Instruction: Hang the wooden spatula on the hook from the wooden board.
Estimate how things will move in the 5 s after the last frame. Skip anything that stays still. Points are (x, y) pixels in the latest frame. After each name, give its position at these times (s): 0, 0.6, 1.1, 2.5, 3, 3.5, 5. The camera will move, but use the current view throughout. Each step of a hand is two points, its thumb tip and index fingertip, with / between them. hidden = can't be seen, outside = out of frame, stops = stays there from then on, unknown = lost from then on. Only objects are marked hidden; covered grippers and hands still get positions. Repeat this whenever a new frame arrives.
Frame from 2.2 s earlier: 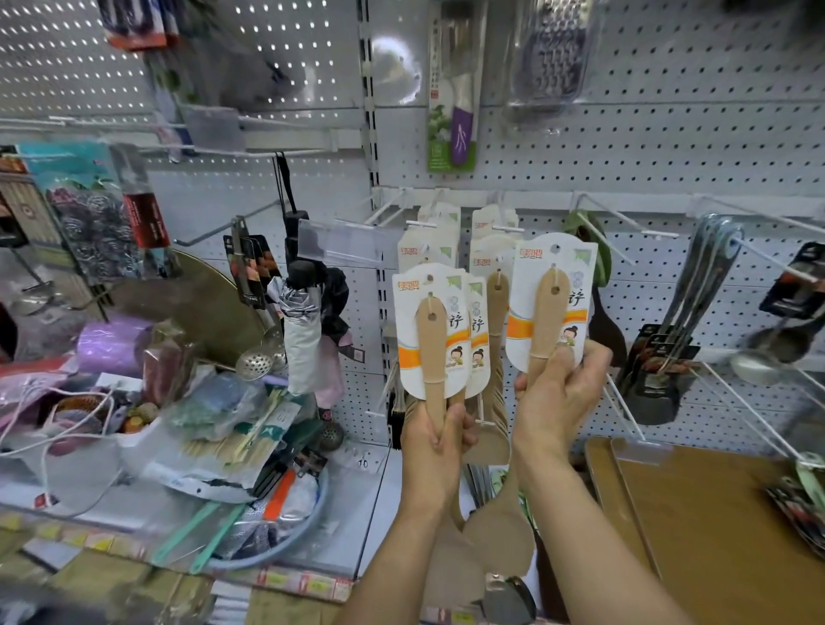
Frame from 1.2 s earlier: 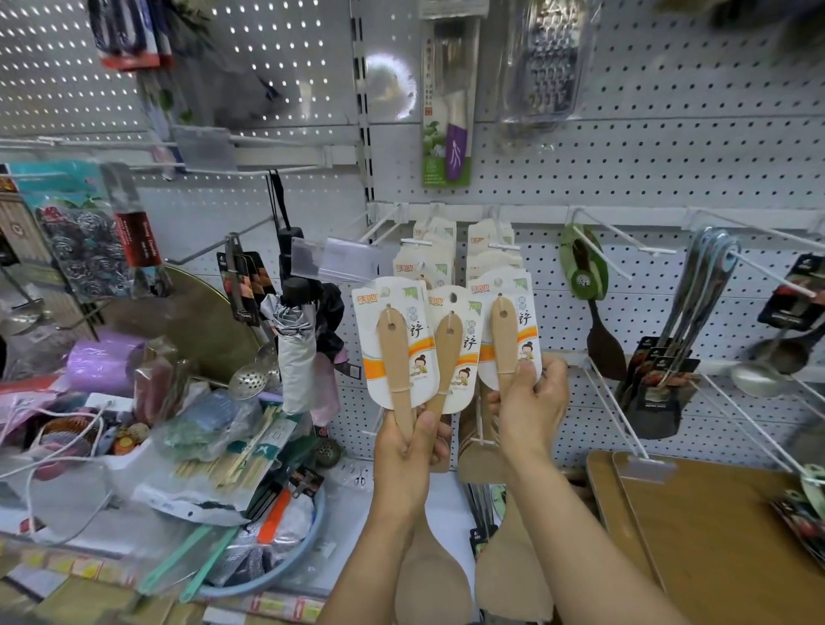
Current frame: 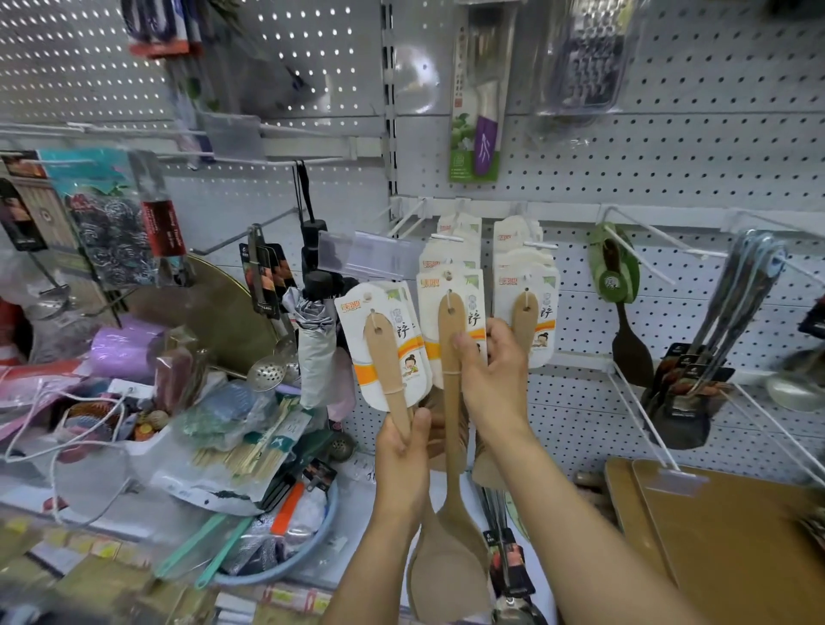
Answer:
light wooden spatula with white card: (452, 415) (450, 396) hidden hidden hidden hidden hidden
light wooden spatula with white card: (405, 438) (398, 439) (442, 446) (520, 435) (515, 435) (524, 411) (512, 384)
light wooden spatula with white card: hidden hidden (420, 431) (435, 420) (438, 414) (440, 388) (449, 366)
left hand: (426, 407)/(435, 413) (410, 398)/(413, 430) (428, 412)/(453, 447) (438, 372)/(462, 392) (443, 369)/(465, 385) (443, 363)/(462, 382) (438, 429)/(461, 452)
right hand: (460, 331)/(464, 343) (462, 314)/(465, 316) (435, 375)/(454, 369) (527, 326)/(530, 336) (526, 326)/(528, 336) (529, 322)/(531, 335) (560, 434)/(553, 434)

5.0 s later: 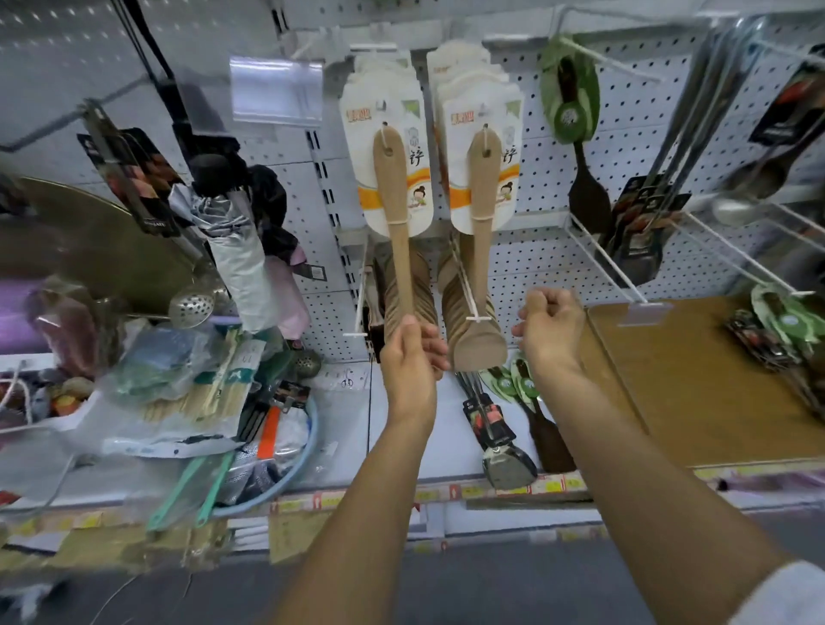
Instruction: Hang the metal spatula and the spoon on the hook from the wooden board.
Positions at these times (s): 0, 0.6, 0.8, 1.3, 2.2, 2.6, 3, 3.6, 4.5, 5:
steel spatula with black label: hidden hidden hidden hidden hidden (500, 422) (500, 422) (500, 422) (484, 425) (505, 459)
steel spatula with black label: hidden hidden hidden hidden hidden hidden (518, 482) (477, 495) (460, 461) (467, 483)
steel spatula with black label: (487, 423) (487, 423) (487, 423) (490, 421) (499, 416) (529, 439) (519, 496) (480, 508) (459, 475) (465, 498)
left hand: (407, 317)/(436, 334) (480, 453)/(490, 455) (493, 467)/(504, 467) (493, 477)/(490, 470) (510, 470)/(505, 462) (552, 487)/(558, 486) (523, 491)/(529, 492) (492, 489)/(479, 490) (467, 462)/(452, 459) (478, 488)/(463, 484)
right hand: (534, 293)/(528, 294) (532, 437)/(530, 444) (525, 454)/(526, 461) (522, 463)/(521, 461) (522, 451)/(524, 446) (570, 464)/(572, 456) (586, 515)/(585, 508) (528, 487)/(535, 499) (479, 429)/(483, 400) (505, 471)/(492, 456)

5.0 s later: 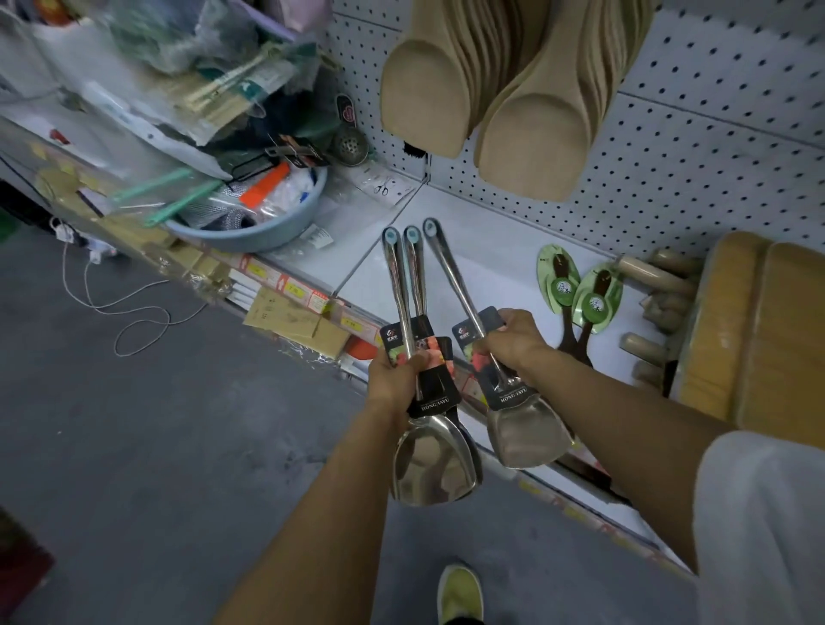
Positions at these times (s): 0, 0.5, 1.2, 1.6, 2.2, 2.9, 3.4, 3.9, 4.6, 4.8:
steel spatula with black label: (487, 348) (418, 432) hidden hidden hidden hidden hidden outside hidden hidden
steel spatula with black label: (424, 345) (356, 398) hidden hidden hidden hidden hidden hidden hidden hidden
steel spatula with black label: (414, 361) (324, 437) hidden hidden hidden hidden hidden hidden hidden hidden
left hand: (432, 358)/(420, 345) (358, 405)/(345, 390) unknown
right hand: (480, 363)/(477, 339) (405, 423)/(403, 397) unknown

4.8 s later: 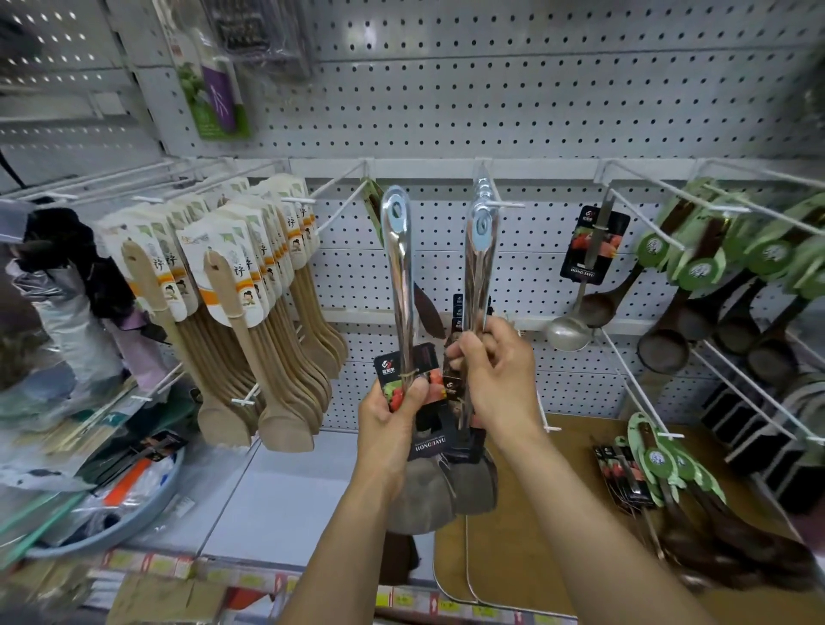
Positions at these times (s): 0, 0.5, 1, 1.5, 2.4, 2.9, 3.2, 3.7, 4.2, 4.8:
steel spatula with black label: (472, 361) (488, 383) (482, 364) (485, 344) hidden hidden hidden hidden hidden hidden
steel spatula with black label: (409, 363) (411, 384) (425, 374) (449, 383) (464, 369) (467, 351) (464, 340) (487, 347) stops
left hand: (428, 380)/(424, 369) (426, 380)/(419, 369) (437, 386)/(434, 372) (458, 399)/(453, 391) (485, 382)/(479, 376) (493, 367)/(487, 370) (482, 373)/(461, 365) (328, 451)/(358, 447) (349, 521)/(356, 522) (383, 541)/(380, 530)
right hand: (468, 331)/(460, 323) (484, 351)/(476, 339) (482, 323)/(474, 325) (490, 315)/(480, 313) (543, 337)/(528, 335) (555, 364)/(544, 359) (552, 375)/(539, 369) (437, 465)/(429, 480) (389, 523)/(386, 526) (394, 534)/(404, 532)

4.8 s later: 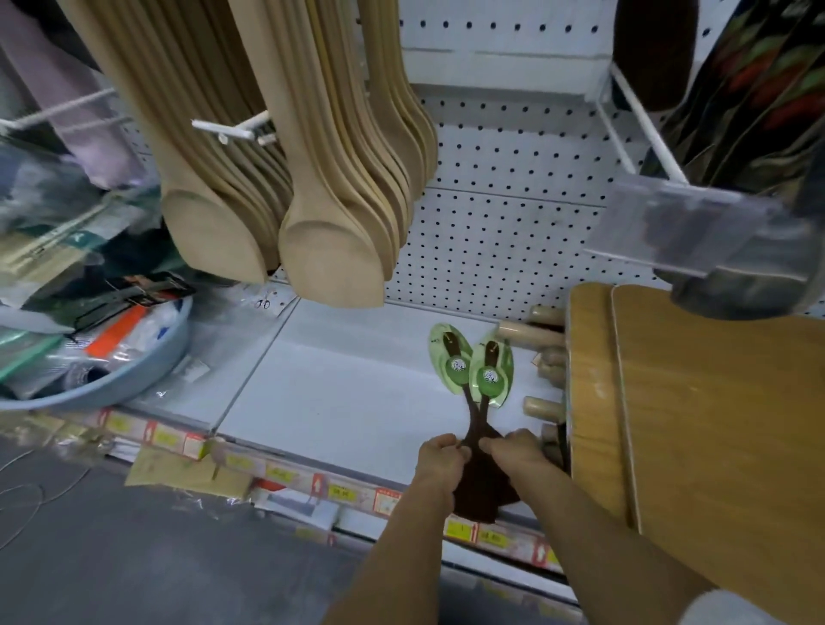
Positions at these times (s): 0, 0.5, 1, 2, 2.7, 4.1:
dark wooden spatula with green card: (469, 412) (461, 432) (445, 439) (496, 325) outside outside
dark wooden spatula with green card: (485, 419) (482, 437) (481, 441) hidden hidden outside
left hand: (469, 456)/(463, 440) (471, 468)/(478, 458) (461, 476)/(460, 472) unknown
right hand: (484, 449)/(495, 448) (470, 459)/(476, 461) (468, 463)/(466, 461) unknown

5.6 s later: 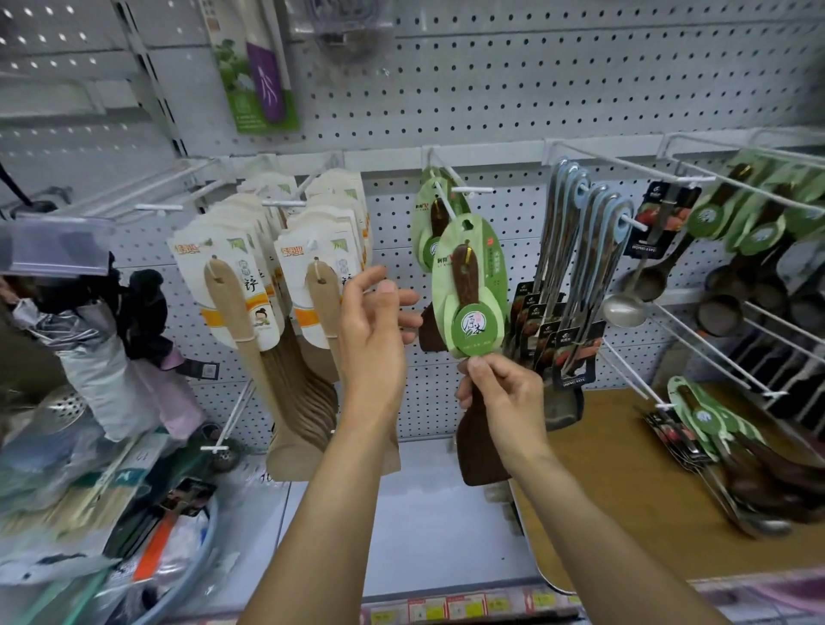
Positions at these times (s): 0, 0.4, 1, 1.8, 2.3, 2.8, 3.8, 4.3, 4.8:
dark wooden spatula with green card: (476, 354) (457, 336) (446, 299) stops
bunch of steel ladles with black labels: (699, 464) (699, 464) (699, 464) (699, 464) (699, 464) (699, 464) (687, 513) (759, 544) outside
left hand: (384, 279)/(388, 266) (383, 297)/(381, 278) (421, 336)/(428, 326) (562, 347)/(573, 344) (761, 382)/(781, 386) (757, 493)/(765, 496) (704, 513)/(713, 531) (824, 557)/outside outside
right hand: (474, 361)/(459, 375) (454, 337)/(439, 349) (447, 309)/(436, 322) (600, 339)/(579, 343) (808, 375)/(789, 391) outside/(820, 500) (814, 567)/(800, 557) outside outside

